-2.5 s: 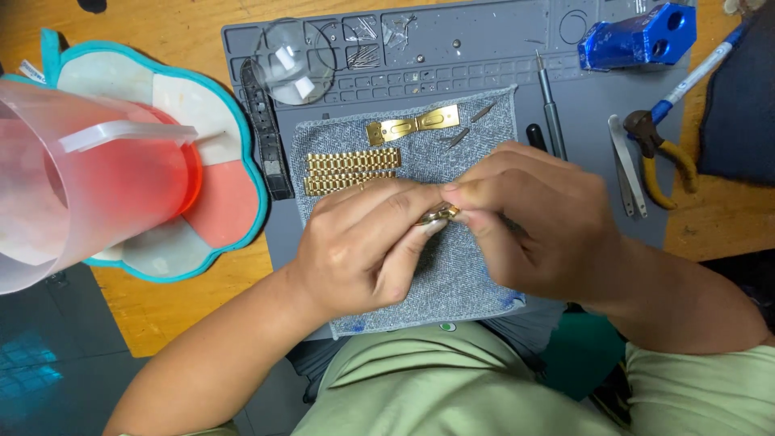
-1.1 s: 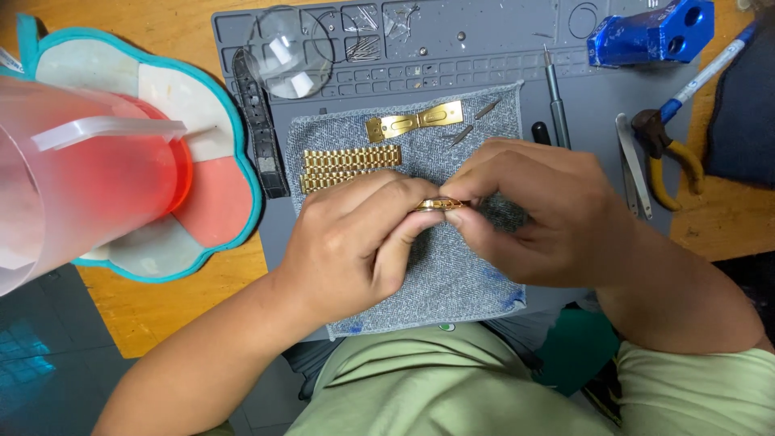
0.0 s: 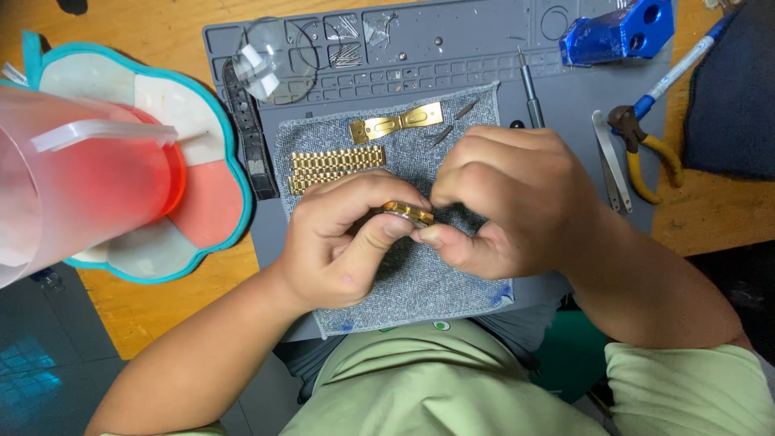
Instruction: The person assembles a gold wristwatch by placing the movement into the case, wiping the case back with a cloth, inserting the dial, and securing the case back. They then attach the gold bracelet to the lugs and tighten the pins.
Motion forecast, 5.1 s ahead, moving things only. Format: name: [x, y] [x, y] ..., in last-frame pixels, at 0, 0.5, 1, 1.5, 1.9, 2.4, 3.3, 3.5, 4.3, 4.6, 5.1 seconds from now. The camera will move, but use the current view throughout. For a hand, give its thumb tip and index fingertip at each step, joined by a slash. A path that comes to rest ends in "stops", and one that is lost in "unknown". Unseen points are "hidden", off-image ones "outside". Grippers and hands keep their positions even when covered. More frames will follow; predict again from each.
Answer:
gold watch case: [408, 213] [418, 208] [441, 207] [440, 208] [434, 216] [432, 206] [436, 202] [415, 179] [362, 146] [410, 173] [429, 181]
left hand: [407, 215]/[418, 208] [407, 210]/[425, 184] [429, 214]/[432, 205] [424, 219]/[431, 204] [425, 219]/[426, 213] [406, 206]/[418, 208] [422, 205]/[422, 206] [412, 195]/[415, 181] [363, 147]/[359, 149] [412, 188]/[414, 179] [429, 197]/[430, 193]
right hand: [421, 219]/[447, 206] [441, 209]/[435, 196] [457, 210]/[448, 199] [449, 209]/[445, 203] [447, 208]/[441, 214] [438, 194]/[442, 211] [448, 195]/[445, 202] [440, 189]/[433, 178] [742, 83]/outside outside outside

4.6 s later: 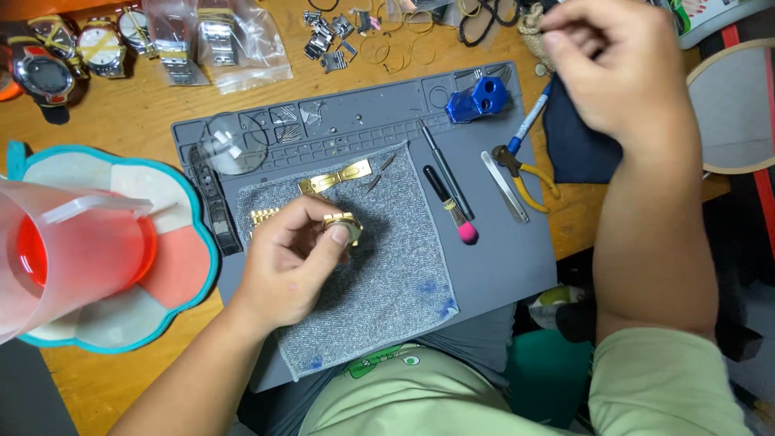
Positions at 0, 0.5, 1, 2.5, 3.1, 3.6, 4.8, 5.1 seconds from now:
gold watch case: [341, 228] [357, 232] [336, 209] [252, 188] [310, 215] [318, 217] [264, 184] [248, 193]
yellow rubber band: hidden hidden hidden [362, 119] [330, 186] [310, 198] [285, 203] [270, 206]
left hand: [345, 238]/[345, 231] [359, 243]/[360, 240] [338, 218]/[344, 216] [251, 196]/[265, 202] [316, 222]/[322, 217] [324, 228]/[332, 229] [259, 193]/[275, 183] [238, 197]/[254, 190]
right hand: [549, 34]/[547, 21] [438, 31]/[446, 23] [454, 44]/[454, 45] [377, 110]/[370, 96] [341, 197]/[336, 177] [349, 232]/[335, 226] [333, 268]/[321, 270] [327, 248]/[305, 229]

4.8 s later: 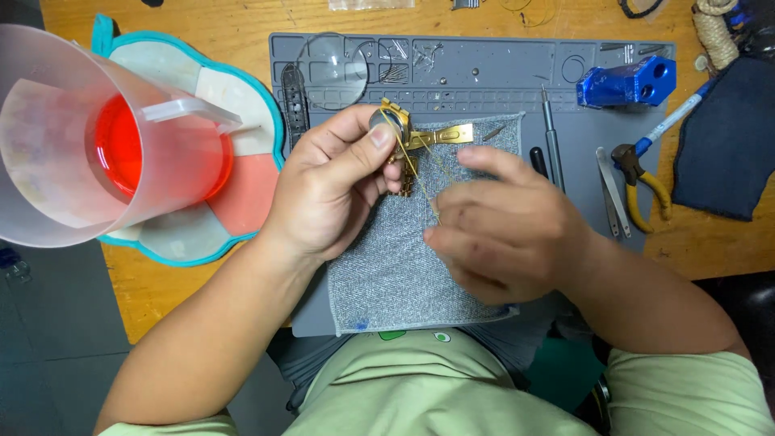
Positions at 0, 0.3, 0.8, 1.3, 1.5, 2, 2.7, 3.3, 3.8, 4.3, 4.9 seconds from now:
gold watch case: [390, 126] [378, 133] [425, 162] [439, 171] [447, 177] [439, 197] [448, 197] [457, 197] [444, 176] [446, 172] [437, 162]
yellow rubber band: [408, 155] [393, 154] [424, 160] [439, 168] [447, 177] hidden hidden [456, 189] [446, 166] [446, 161] [441, 152]
left hand: [382, 135]/[400, 127] [366, 136]/[386, 132] [415, 173]/[434, 155] [436, 191]/[445, 167] [439, 198]/[428, 161] [436, 202]/[425, 199] [426, 217]/[430, 207] [435, 201]/[430, 209] [427, 184]/[422, 192] [430, 184]/[433, 173] [436, 186]/[440, 170]
right hand: [441, 243]/[432, 242] [433, 216]/[425, 191] [453, 190]/[462, 155] [455, 188]/[462, 162] [460, 192]/[469, 174] [458, 205]/[460, 198] [452, 215]/[452, 212] [468, 200]/[449, 178] [457, 185]/[446, 159] [458, 180]/[448, 153] [458, 185]/[454, 162]

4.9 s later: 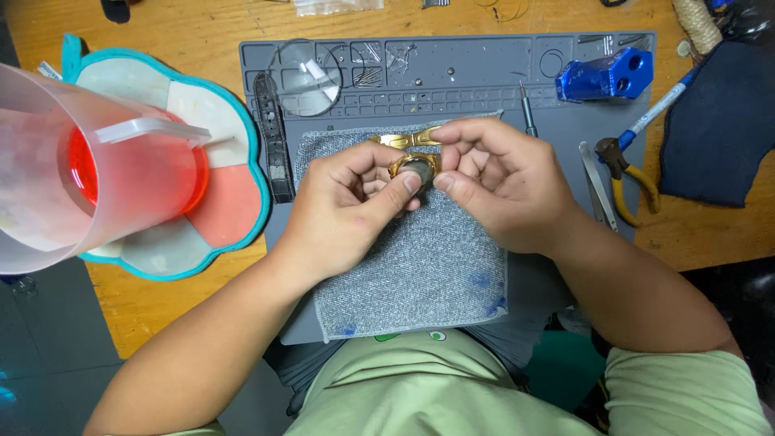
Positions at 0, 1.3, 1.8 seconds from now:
gold watch case: [414, 171] [412, 179] [422, 188]
yellow rubber band: [418, 160] [456, 161] [455, 185]
left hand: [414, 194]/[418, 178] [412, 191]/[419, 189] [421, 197]/[430, 194]
right hand: [438, 192]/[431, 170] [482, 167]/[478, 94] [476, 183]/[463, 125]

